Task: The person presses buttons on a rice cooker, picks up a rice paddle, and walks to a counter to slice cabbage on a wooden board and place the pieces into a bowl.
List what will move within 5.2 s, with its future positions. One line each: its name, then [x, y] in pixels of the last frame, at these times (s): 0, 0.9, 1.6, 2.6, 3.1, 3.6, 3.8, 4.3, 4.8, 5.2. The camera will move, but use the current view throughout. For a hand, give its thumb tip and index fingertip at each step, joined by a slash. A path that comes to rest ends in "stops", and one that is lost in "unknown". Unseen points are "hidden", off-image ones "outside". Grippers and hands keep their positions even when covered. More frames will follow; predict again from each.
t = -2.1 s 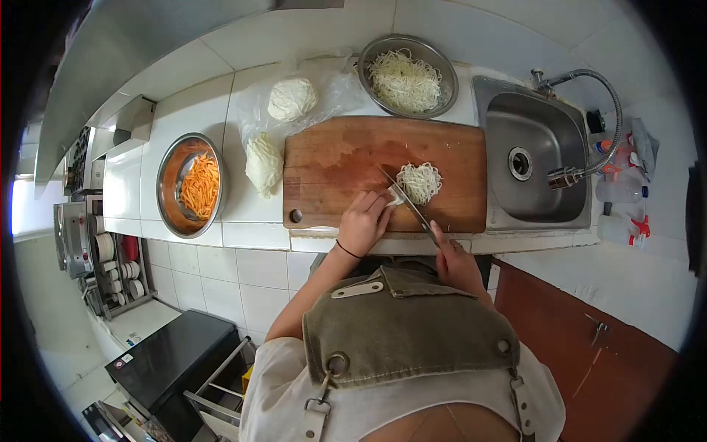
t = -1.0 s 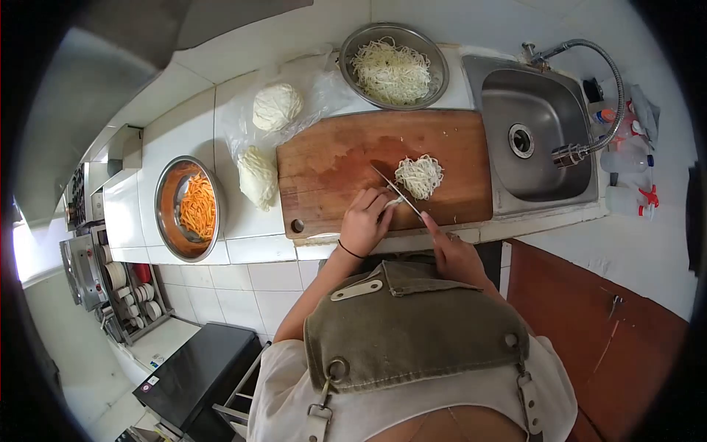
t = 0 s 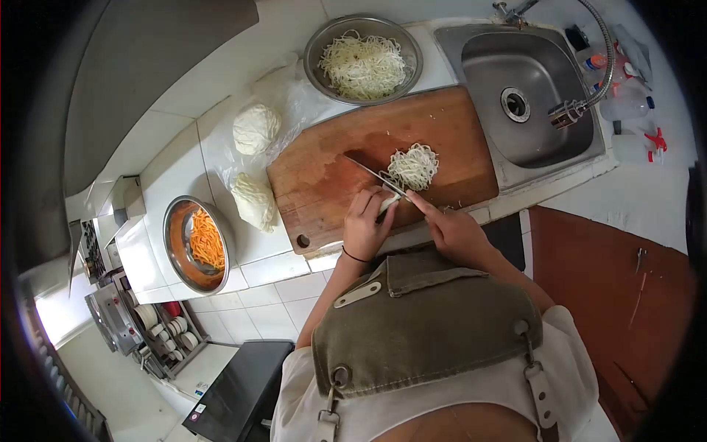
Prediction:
steel kitchen knife: [387, 182] [398, 187] [393, 187] [386, 187] [394, 193] [394, 178] [394, 183] [399, 188] [399, 182] [400, 178]
small rolled cabbage piece: [388, 202] [384, 204] [382, 206] [381, 207] [379, 208] [384, 209] [381, 201] [350, 196] [333, 178] [382, 187]
left hand: [391, 205]/[389, 196] [391, 203]/[388, 197] [389, 202]/[387, 198] [387, 204]/[387, 198] [386, 203]/[384, 198] [388, 209]/[387, 202] [384, 207]/[382, 201] [351, 195]/[348, 190] [332, 175]/[326, 170] [387, 187]/[385, 179]
right hand: [432, 225]/[413, 189] [441, 230]/[423, 196] [437, 230]/[419, 196] [428, 225]/[409, 194] [438, 233]/[420, 204] [430, 216]/[415, 182] [433, 221]/[417, 188] [437, 228]/[421, 196] [435, 224]/[423, 190] [436, 221]/[424, 189]

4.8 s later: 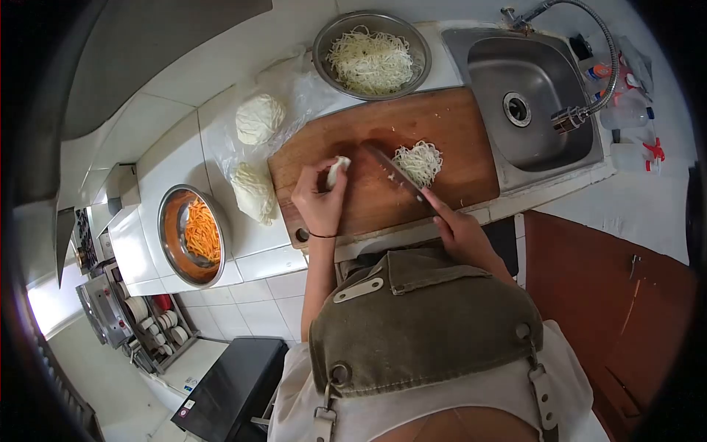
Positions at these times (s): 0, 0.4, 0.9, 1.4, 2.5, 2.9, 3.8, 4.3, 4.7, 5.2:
steel kitchen knife: [403, 178] [405, 174] [406, 180] [402, 170] [389, 169] [399, 179] [384, 169] [385, 173] [391, 178] [388, 179]
small rolled cabbage piece: [337, 171] [386, 183] [389, 189] [388, 187] [385, 188] [384, 189] stops
left hand: [336, 168]/[330, 163] [391, 182]/[389, 175] [396, 188]/[395, 181] [395, 186]/[393, 181] [390, 187]/[390, 181] [390, 187]/[388, 182] [387, 188]/[385, 184] stops
right hand: [438, 222]/[427, 187] [438, 219]/[428, 186] [443, 226]/[431, 192] [438, 217]/[426, 180] [426, 212]/[411, 177] [433, 223]/[421, 189] [421, 210]/[407, 177] [423, 214]/[407, 181] [425, 220]/[411, 186] [427, 223]/[410, 190]

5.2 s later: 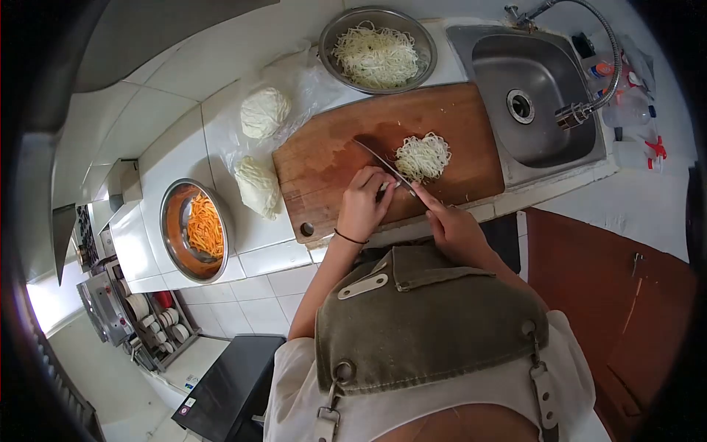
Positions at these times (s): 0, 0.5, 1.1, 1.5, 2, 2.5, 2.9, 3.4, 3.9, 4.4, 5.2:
steel kitchen knife: [394, 172] [397, 169] [393, 176] [386, 173] [385, 169] [384, 167] [385, 170] [387, 173] [387, 172] [381, 167] [372, 169]
left hand: [391, 186]/[389, 179] [390, 188]/[389, 183] [385, 185]/[384, 181] [385, 185]/[383, 183] [386, 187]/[380, 187] [386, 189]/[380, 188] [384, 185]/[381, 181] [385, 184]/[381, 181] [383, 185]/[380, 182] stops
right hand: [433, 217]/[417, 183] [431, 213]/[420, 176] [432, 221]/[418, 187] [426, 212]/[408, 180] [423, 209]/[406, 177] [421, 208]/[405, 176] [424, 208]/[406, 175] [428, 213]/[410, 180] [425, 212]/[407, 179] [421, 209]/[403, 176] [412, 207]/[394, 175]

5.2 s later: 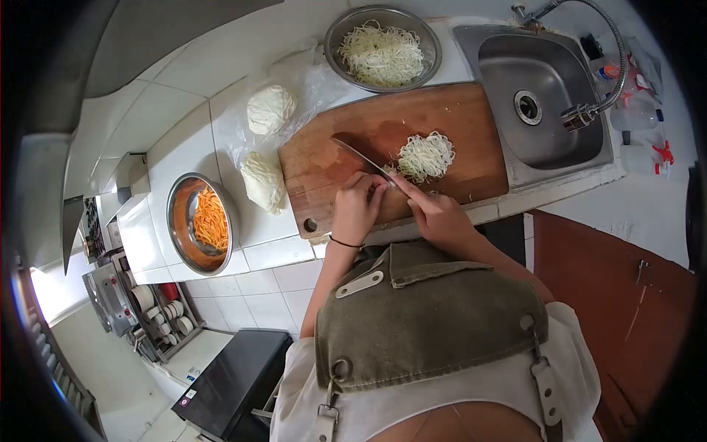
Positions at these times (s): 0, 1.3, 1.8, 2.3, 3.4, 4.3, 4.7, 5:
steel kitchen knife: [374, 167] [380, 166] [410, 157] [405, 184] [485, 158] [448, 160] [454, 158] [470, 133]
small pile of shredded cabbage: [425, 156] [425, 156] [425, 156] [425, 156] [425, 156] [443, 149] [449, 139] [471, 115]
left hand: [383, 187]/[380, 184] [364, 185]/[362, 181] [346, 184]/[344, 176] [402, 199]/[413, 184] [429, 175]/[403, 133] [458, 150]/[442, 127] [463, 145]/[450, 119] [485, 122]/[476, 93]
right hand: [414, 205]/[396, 173] [416, 203]/[400, 169] [439, 191]/[427, 157] [443, 213]/[446, 172] [504, 194]/[498, 180] [457, 205]/[462, 173] [459, 203]/[463, 172] [471, 189]/[479, 155]

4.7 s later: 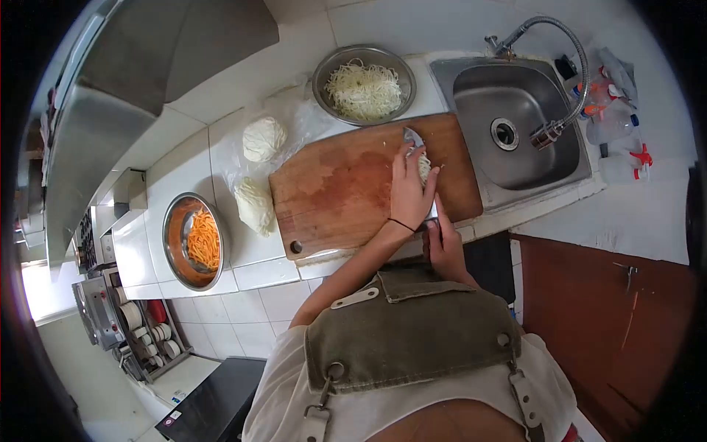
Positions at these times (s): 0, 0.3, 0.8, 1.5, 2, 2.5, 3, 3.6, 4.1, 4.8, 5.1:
steel kitchen knife: [426, 182] [439, 158] [414, 124] [439, 152] [446, 156] [473, 169] [469, 183] [472, 195] [434, 203] [453, 202] [439, 209]
small pile of shredded cabbage: [422, 166] [439, 141] [376, 64] [351, 68] hidden hidden hidden hidden hidden hidden hidden
left hand: [434, 170]/[421, 147] [450, 146]/[441, 121] [383, 64]/[379, 48] [345, 63]/[356, 47] [366, 54]/[365, 44] [401, 164]/[390, 133] [408, 259]/[428, 235] [424, 245]/[435, 209] [425, 225]/[392, 181] [415, 202]/[397, 161] [418, 205]/[386, 168]
right hand: [433, 224]/[435, 195] [441, 209]/[449, 178] [428, 152]/[429, 123] [450, 182]/[453, 154] [457, 187]/[461, 159] [476, 204]/[480, 179] [474, 219]/[477, 195] [478, 231]/[480, 206] [448, 244]/[446, 216] [467, 234]/[467, 207] [456, 241]/[454, 219]

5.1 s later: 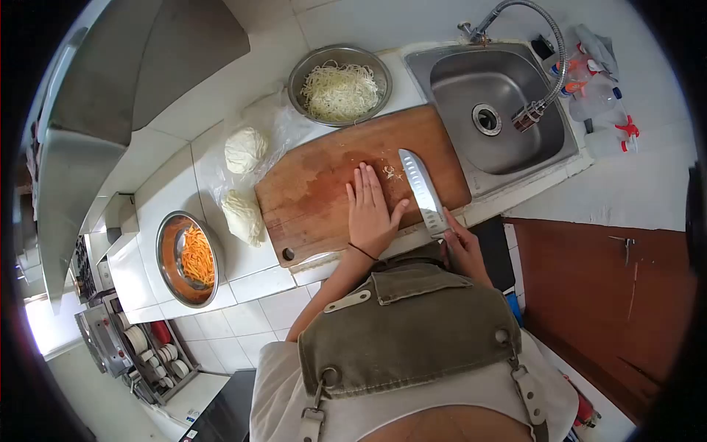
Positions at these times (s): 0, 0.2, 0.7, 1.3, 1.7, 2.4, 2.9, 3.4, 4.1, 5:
steel kitchen knife: [426, 201] [412, 205] [409, 205] [394, 141] [403, 152] [412, 153] [403, 170] [415, 157] [409, 171] [409, 171]
large cupped cabbage leaf: [243, 218] [243, 218] [243, 218] [243, 218] [243, 218] [243, 218] [239, 219] [322, 207] [321, 197] [280, 217]
thin white cabbage leaf: hidden hidden hidden hidden hidden hidden hidden [314, 203] [316, 191] [313, 186]
right hand: [447, 232]/[443, 210] [434, 236]/[429, 213] [439, 232]/[428, 212] [427, 159]/[413, 139] [432, 169]/[420, 148] [443, 187]/[436, 159] [435, 206]/[429, 185] [443, 192]/[438, 171] [354, 189]/[349, 168] [340, 158]/[339, 153]

